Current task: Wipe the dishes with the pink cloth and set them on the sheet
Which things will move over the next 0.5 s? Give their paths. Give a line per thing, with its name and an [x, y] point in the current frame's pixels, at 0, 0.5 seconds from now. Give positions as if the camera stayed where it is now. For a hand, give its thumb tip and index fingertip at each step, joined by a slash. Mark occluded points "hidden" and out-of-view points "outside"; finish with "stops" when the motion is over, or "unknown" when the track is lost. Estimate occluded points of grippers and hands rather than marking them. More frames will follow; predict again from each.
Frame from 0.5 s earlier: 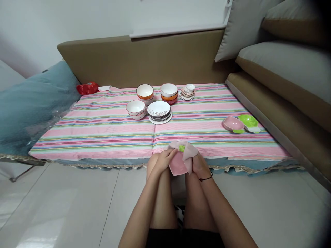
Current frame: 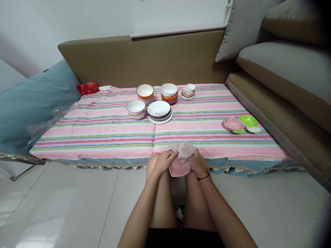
left hand: [178, 152]/[175, 161] [173, 148]/[177, 153]

